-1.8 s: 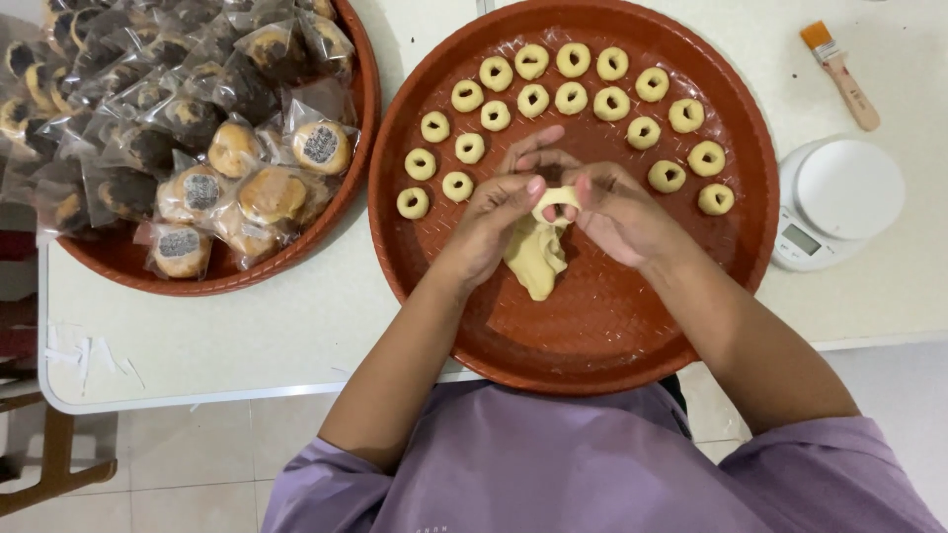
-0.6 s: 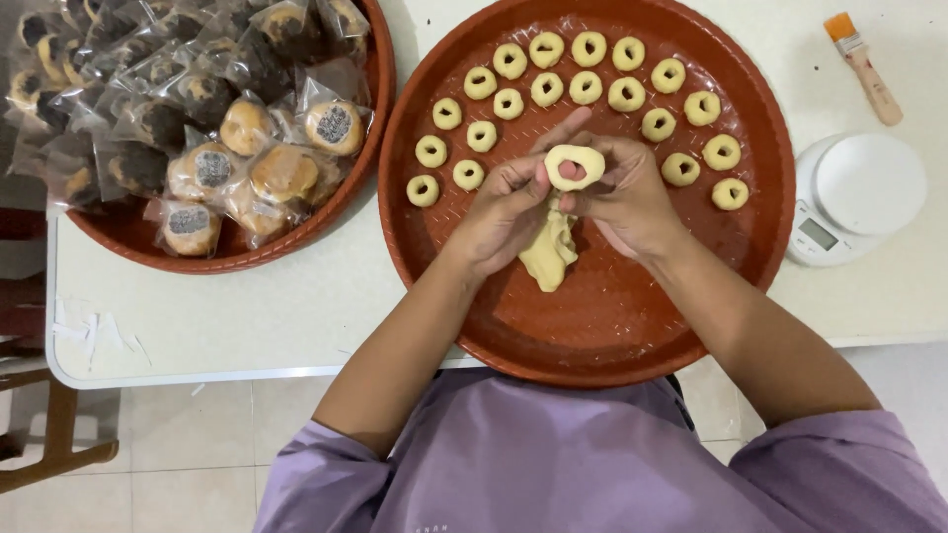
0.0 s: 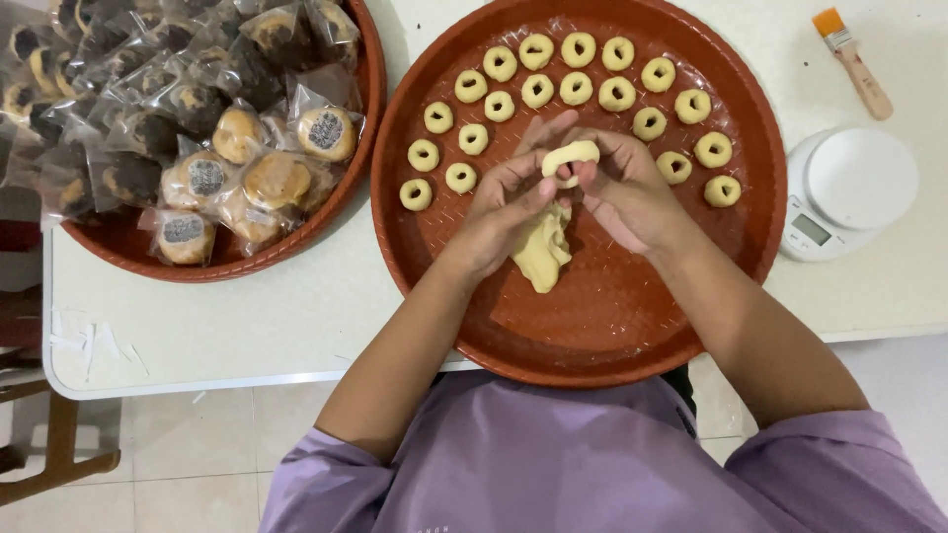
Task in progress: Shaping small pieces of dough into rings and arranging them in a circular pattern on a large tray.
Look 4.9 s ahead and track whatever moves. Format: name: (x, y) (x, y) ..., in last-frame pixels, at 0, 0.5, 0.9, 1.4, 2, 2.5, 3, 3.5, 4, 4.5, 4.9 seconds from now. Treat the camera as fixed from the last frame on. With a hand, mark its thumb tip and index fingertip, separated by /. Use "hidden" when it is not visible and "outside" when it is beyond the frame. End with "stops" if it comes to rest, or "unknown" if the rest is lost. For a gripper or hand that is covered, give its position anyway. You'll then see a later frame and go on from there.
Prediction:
pale dough ring: (570, 160) (570, 166) (573, 173) (573, 176) (544, 161) (563, 167) (750, 187) (717, 232) (708, 228) stops
large lump of dough: (541, 249) (541, 249) (541, 249) (541, 249) (541, 249) (541, 249) (541, 249) (541, 249) (546, 240) (548, 235) (604, 347)
left hand: (550, 185)/(573, 173) (548, 170)/(572, 182) (545, 162)/(571, 187) (556, 169)/(577, 194) (534, 165)/(569, 172) (549, 172)/(562, 160) (540, 174)/(550, 167) (559, 244)/(522, 196) (584, 265)/(513, 178) (564, 241)/(533, 225) (597, 376)/(574, 338)
right hand: (580, 161)/(571, 168) (596, 160)/(574, 175) (595, 149)/(579, 178) (581, 148)/(565, 168) (553, 200)/(579, 104) (541, 187)/(572, 123) (717, 210)/(776, 126) (695, 237)/(746, 175) (526, 237)/(536, 199) (545, 209)/(549, 207) (638, 319)/(632, 340)

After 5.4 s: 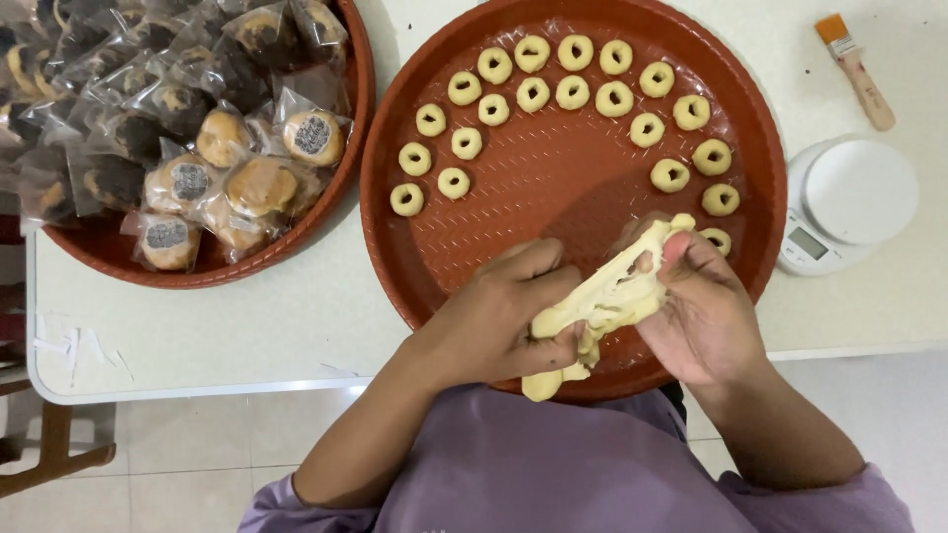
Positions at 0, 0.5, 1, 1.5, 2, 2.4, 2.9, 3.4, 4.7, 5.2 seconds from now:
large lump of dough: (595, 308) (602, 314) (599, 321) (521, 279) (554, 239) (545, 246) stops
small piece of dough: hidden hidden hidden (889, 190) (613, 149) (564, 172) (567, 174) (569, 189) (614, 142) (576, 143)
left hand: (583, 330)/(568, 304) (593, 324)/(563, 315) (598, 329)/(564, 317) (519, 289)/(493, 287) (554, 227)/(541, 184) (565, 193)/(554, 156) (545, 188)/(532, 196) (548, 195)/(536, 215) (544, 209)/(519, 236) (574, 242)/(517, 223)
right hand: (652, 260)/(657, 272) (753, 184)/(713, 206) (871, 162)/(812, 159) (946, 110)/(913, 81) (629, 120)/(595, 126) (562, 170)/(562, 142) (545, 191)/(540, 151) (553, 185)/(551, 184) (630, 136)/(613, 138) (580, 155)/(590, 140)

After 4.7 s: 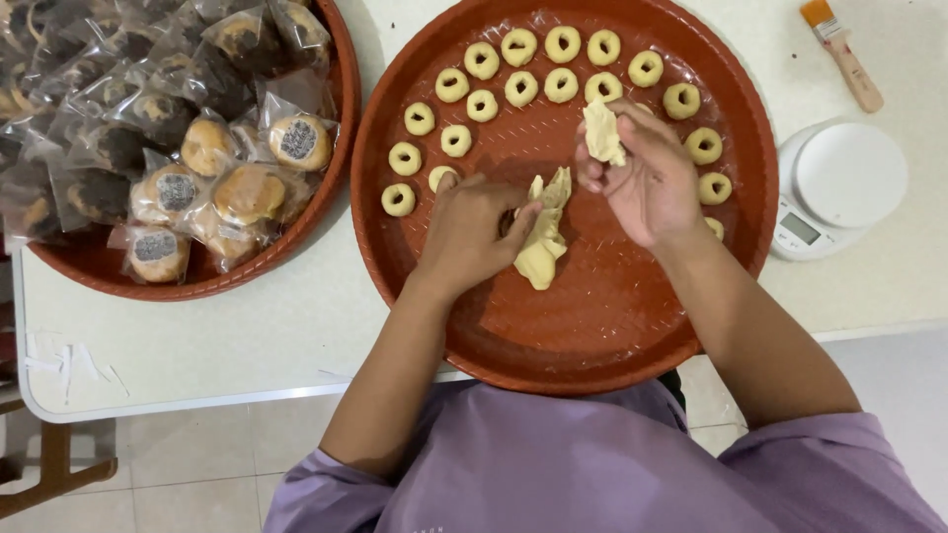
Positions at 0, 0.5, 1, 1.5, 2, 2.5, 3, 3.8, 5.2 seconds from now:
small piece of dough: (601, 133) (563, 136) (536, 173) (528, 185) (529, 201) (515, 191) (522, 181) (529, 194) (529, 197)
left hand: (535, 205)/(511, 233) (566, 237)/(508, 220) (540, 194)/(532, 164) (540, 191)/(525, 190) (542, 203)/(531, 221) (505, 186)/(528, 202) (525, 184)/(531, 178) (539, 213)/(507, 167) (539, 211)/(525, 206)
right hand: (617, 126)/(600, 129) (568, 148)/(578, 132) (538, 184)/(541, 161) (532, 188)/(528, 170) (543, 195)/(538, 196) (556, 188)/(551, 171) (541, 189)/(544, 188) (534, 199)/(534, 177) (533, 193)/(534, 180)

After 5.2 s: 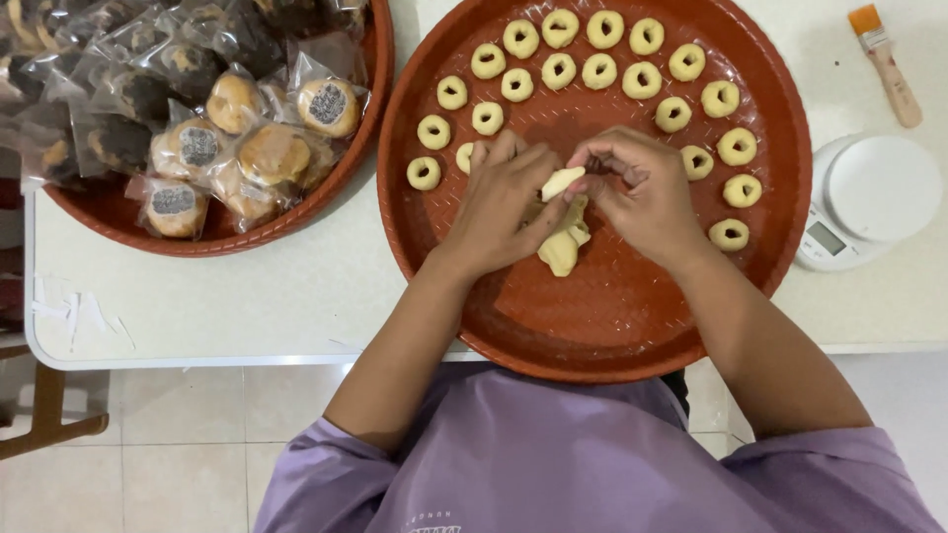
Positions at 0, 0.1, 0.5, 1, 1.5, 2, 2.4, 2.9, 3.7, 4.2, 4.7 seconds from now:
small piece of dough: (561, 182) (562, 184) (565, 197) (542, 143) (555, 143) (568, 160) (565, 154) (573, 176) (593, 152) (562, 158) (570, 180)
left hand: (572, 197)/(556, 192) (579, 210)/(558, 193) (588, 208)/(578, 223) (536, 154)/(556, 159) (553, 158)/(561, 154) (560, 179)/(547, 156) (570, 164)/(559, 143) (563, 165)/(570, 161) (559, 167)/(551, 138) (559, 159)/(561, 165) (576, 178)/(570, 190)
right hand: (566, 178)/(568, 165) (571, 176)/(572, 172) (599, 178)/(593, 191) (561, 197)/(567, 195) (575, 174)/(586, 139) (566, 166)/(569, 133) (567, 168)/(578, 141) (580, 160)/(591, 149) (592, 147)/(580, 135) (570, 174)/(579, 138) (581, 164)/(588, 157)

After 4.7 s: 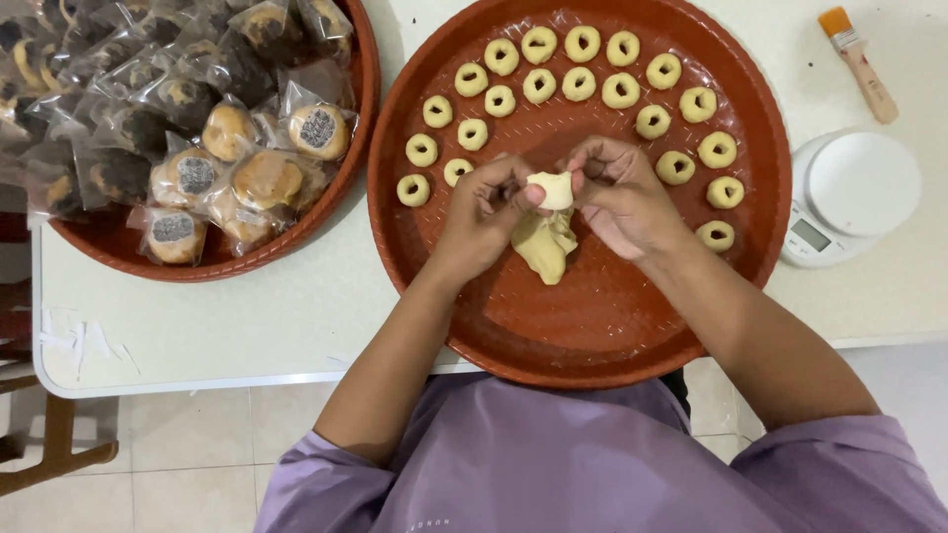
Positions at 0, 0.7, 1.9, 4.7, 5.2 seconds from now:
small piece of dough: (551, 190) (569, 166) (537, 168) (565, 136) (583, 134)
left hand: (555, 188)/(550, 200) (530, 161)/(543, 180) (531, 177)/(530, 174) unknown
right hand: (561, 173)/(568, 167) (560, 167)/(559, 145) (557, 170)/(552, 151) (544, 152)/(547, 119) (557, 137)/(562, 118)

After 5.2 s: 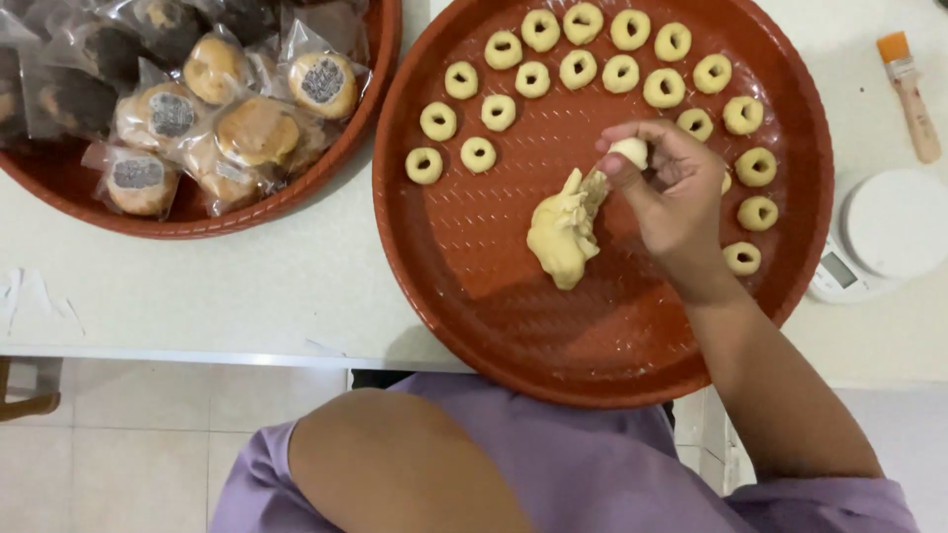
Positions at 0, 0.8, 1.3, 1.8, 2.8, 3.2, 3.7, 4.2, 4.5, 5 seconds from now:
small piece of dough: (630, 152) (636, 165) (583, 179) (580, 172) (579, 183) (593, 177) (584, 185) (585, 180) (588, 179) (590, 169)
right hand: (604, 153)/(608, 134) (616, 156)/(607, 157) (591, 181)/(578, 161) (589, 175)/(605, 139) (582, 185)/(585, 149) (572, 186)/(594, 157) (566, 192)/(590, 168) (563, 195)/(594, 153) (563, 200)/(598, 168) (571, 185)/(601, 143)

